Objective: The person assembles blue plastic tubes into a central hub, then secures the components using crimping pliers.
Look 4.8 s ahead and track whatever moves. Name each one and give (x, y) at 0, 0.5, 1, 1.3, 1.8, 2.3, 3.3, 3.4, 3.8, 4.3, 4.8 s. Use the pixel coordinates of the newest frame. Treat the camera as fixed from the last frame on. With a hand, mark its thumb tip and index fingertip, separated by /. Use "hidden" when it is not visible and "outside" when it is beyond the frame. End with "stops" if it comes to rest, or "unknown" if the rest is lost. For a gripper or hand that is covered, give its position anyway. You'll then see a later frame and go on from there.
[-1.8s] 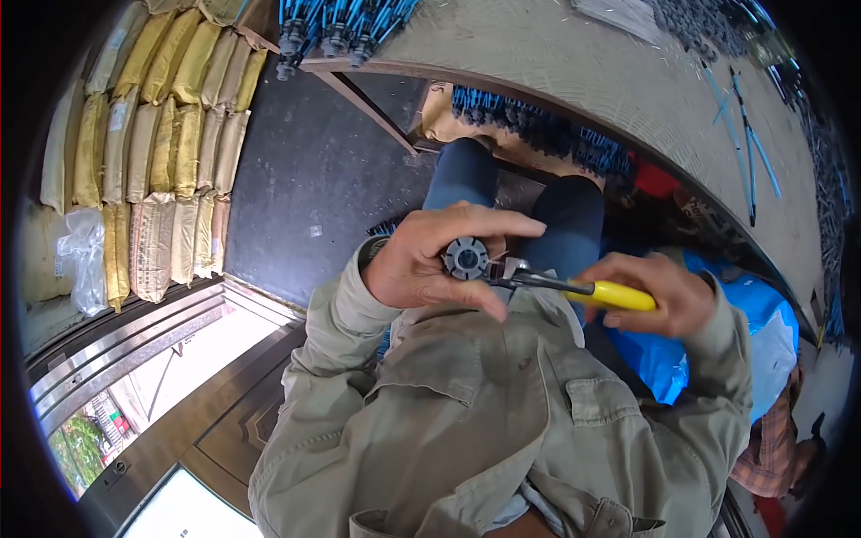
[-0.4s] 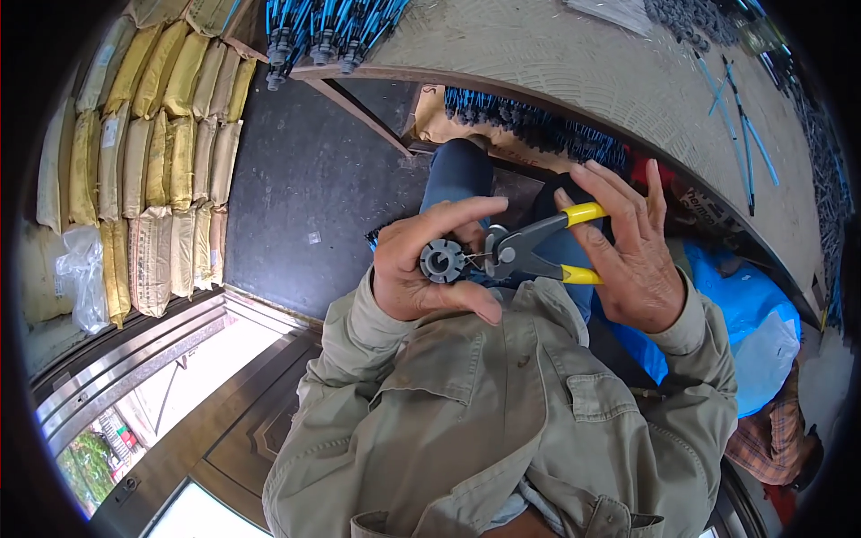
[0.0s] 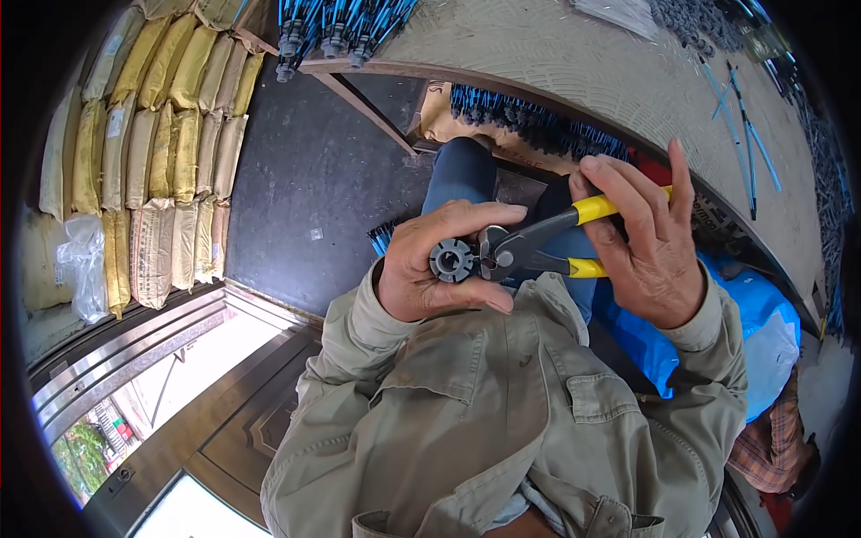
yellow-handled pliers: (549, 242) (553, 247) (555, 248) (554, 242) (561, 244) (567, 261) (531, 190) (527, 194) (549, 208) (545, 231) (538, 291)
bundle of blue ribs with gray hub: (452, 260) (454, 263) (460, 261) (457, 254) (460, 248) (469, 256) (451, 254) (447, 262) (427, 256) (430, 252) (435, 281)
left hand: (506, 321)/(512, 213) (511, 312)/(516, 219) (514, 314)/(522, 220) (516, 304)/(519, 209) (516, 305)/(518, 210) (515, 320)/(524, 220) (513, 284)/(432, 163) (501, 255)/(444, 184) (480, 247)/(466, 235) (481, 251)/(464, 235) (481, 326)/(494, 246)
right hand: (598, 224)/(581, 184) (596, 231)/(585, 201) (599, 229)/(579, 194) (593, 227)/(575, 194) (611, 232)/(597, 201) (599, 286)/(612, 258) (472, 247)/(479, 223) (473, 248)/(477, 227) (576, 191)/(565, 171) (540, 198)/(552, 194) (592, 345)/(547, 295)

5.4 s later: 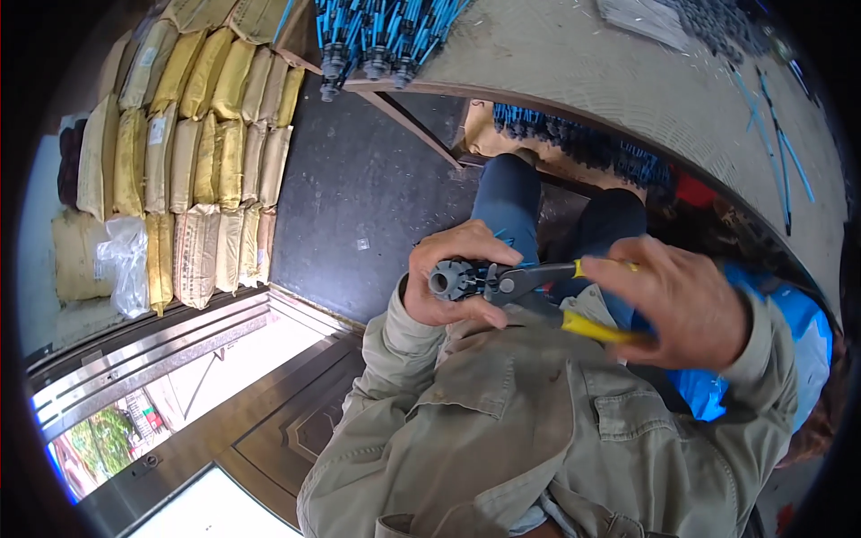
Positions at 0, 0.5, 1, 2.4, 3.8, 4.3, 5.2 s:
yellow-handled pliers: (554, 292) (558, 280) (569, 255) (561, 267) (602, 278) (614, 242) (653, 87)
bundle of blue ribs with gray hub: (457, 280) (461, 274) (475, 265) (459, 255) (496, 276) (503, 249) (481, 279)
left hand: (502, 336)/(512, 257) (508, 331)/(508, 252) (537, 307)/(517, 233) (508, 311)/(493, 236) (513, 337)/(526, 249) (514, 291)/(511, 201) (421, 213)/(457, 210)
right hand: (617, 331)/(595, 259) (627, 324)/(601, 277) (631, 264)/(623, 231) (586, 293)/(591, 270) (648, 298)/(638, 278) (659, 249)/(652, 228) (496, 267)/(467, 256)

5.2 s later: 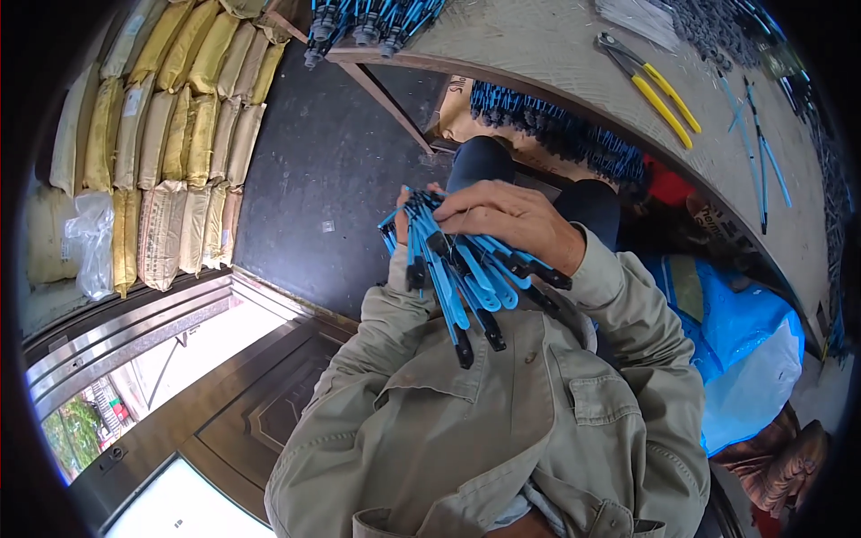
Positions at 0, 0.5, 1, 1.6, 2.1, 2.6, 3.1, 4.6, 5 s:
bundle of blue ribs with gray hub: (455, 258) (471, 247) (491, 262) (503, 265) (500, 287) (485, 317) (494, 322) (490, 289) (500, 289)
left hand: (394, 191)/(431, 189) (424, 214)/(449, 205) (479, 261)/(469, 230) (504, 284)/(494, 250) (495, 309)/(498, 280) (467, 359)/(490, 320) (461, 386)/(489, 351) (489, 315)/(488, 285) (508, 322)/(506, 272)
right hand: (474, 243)/(446, 229) (486, 283)/(473, 230) (497, 306)/(479, 225) (590, 293)/(519, 190) (603, 233)/(510, 175) (518, 276)/(469, 247) (518, 259)/(508, 248) (542, 269)/(547, 223) (514, 332)/(522, 286)

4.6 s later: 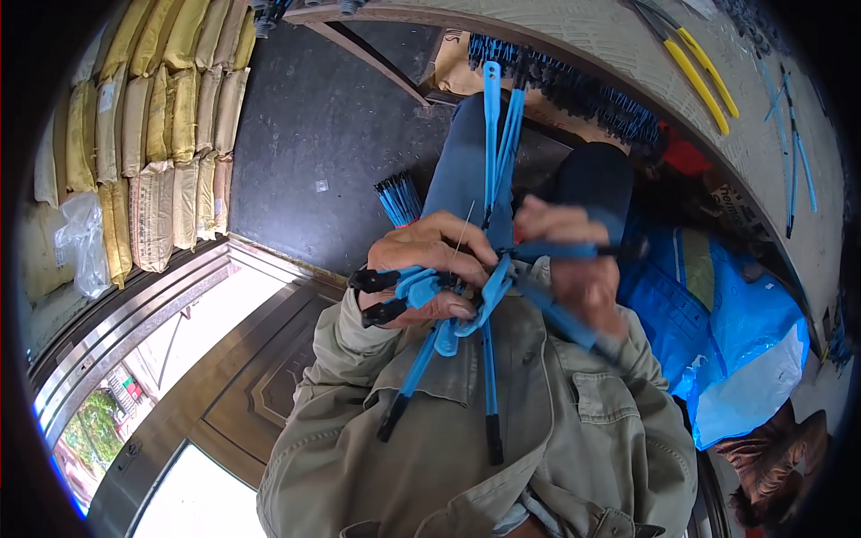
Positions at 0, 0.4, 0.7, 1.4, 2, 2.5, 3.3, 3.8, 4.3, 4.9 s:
bundle of blue ribs with gray hub: (478, 289) (489, 288) (483, 288) (461, 298) (459, 298) (473, 302) (478, 284) (467, 309) (452, 306) (441, 301)
left hand: (473, 322)/(476, 282) (498, 323)/(496, 270) (492, 323)/(492, 255) (461, 329)/(436, 191) (466, 334)/(437, 176) (356, 235)/(467, 177) (491, 227)/(498, 214) (467, 291)/(475, 273) (450, 285)/(456, 269) (435, 278)/(443, 265)
right hand: (540, 265)/(549, 210) (503, 338)/(514, 288) (498, 337)/(511, 286) (471, 314)/(469, 286) (487, 327)/(474, 299) (502, 324)/(495, 307) (503, 329)/(503, 313) (493, 331)/(489, 319) (484, 332)/(474, 315) (487, 322)/(472, 316)

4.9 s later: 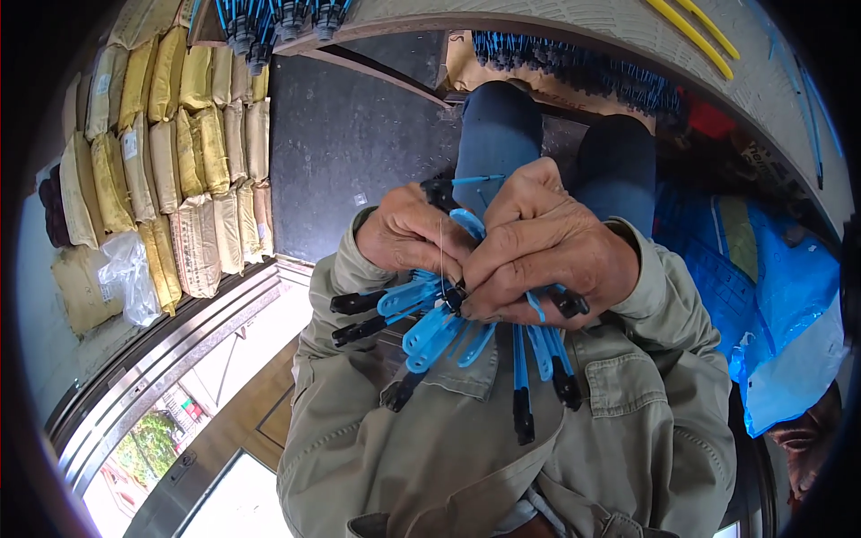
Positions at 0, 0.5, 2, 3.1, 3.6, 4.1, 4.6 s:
bundle of blue ribs with gray hub: (457, 299) (483, 292) (502, 249) (507, 286) (511, 271) (519, 274) (529, 289)
left hand: (453, 276)/(460, 262) (475, 272)/(483, 259) (484, 194)/(511, 193) (494, 286)/(495, 271) (504, 293)/(499, 276) (536, 300)/(523, 278) (544, 319)/(536, 291)
right hand: (502, 316)/(482, 310) (526, 306)/(504, 301) (531, 265)/(518, 230) (533, 273)/(544, 273) (544, 258)/(542, 242) (550, 275)/(543, 250) (543, 275)/(538, 253)

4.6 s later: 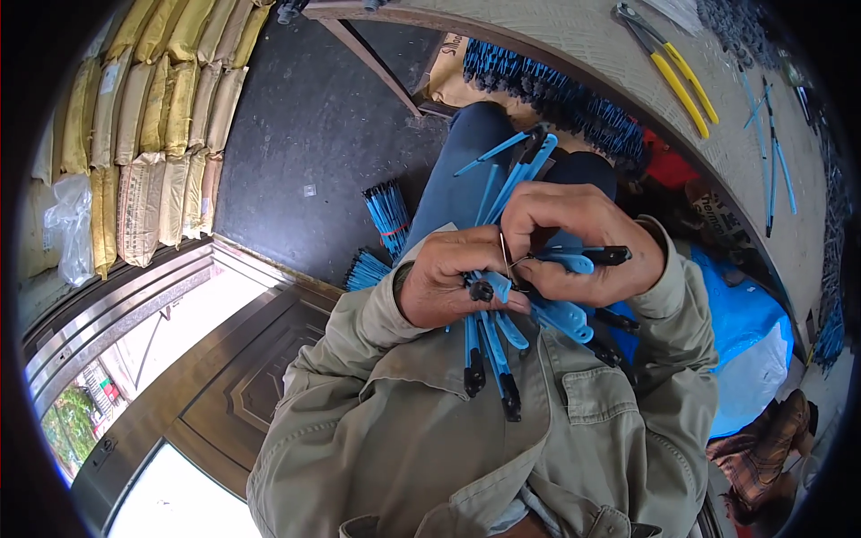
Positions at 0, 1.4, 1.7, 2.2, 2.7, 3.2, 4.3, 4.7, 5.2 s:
bundle of blue ribs with gray hub: (511, 282) (513, 211) (467, 210) (478, 221) (499, 246) (494, 281) (519, 299) (522, 291) (515, 297)
gray plastic tube with notched hub: hidden hidden hidden hidden (551, 120) (530, 234) (539, 287) (539, 277) (528, 283)
left hand: (517, 314)/(513, 287) (508, 225)/(507, 198) (460, 214)/(466, 187) (461, 225)/(477, 191) (490, 260)/(516, 227) (495, 291)/(512, 250) (516, 308)/(520, 246) (521, 297)/(513, 251) (501, 308)/(499, 278)
right hand: (530, 268)/(529, 248) (526, 181)/(534, 183) (537, 192)/(528, 167) outside (591, 91)/(571, 71) (566, 218)/(545, 214) (563, 308)/(539, 261) (543, 272)/(538, 266) (535, 268)/(530, 262)

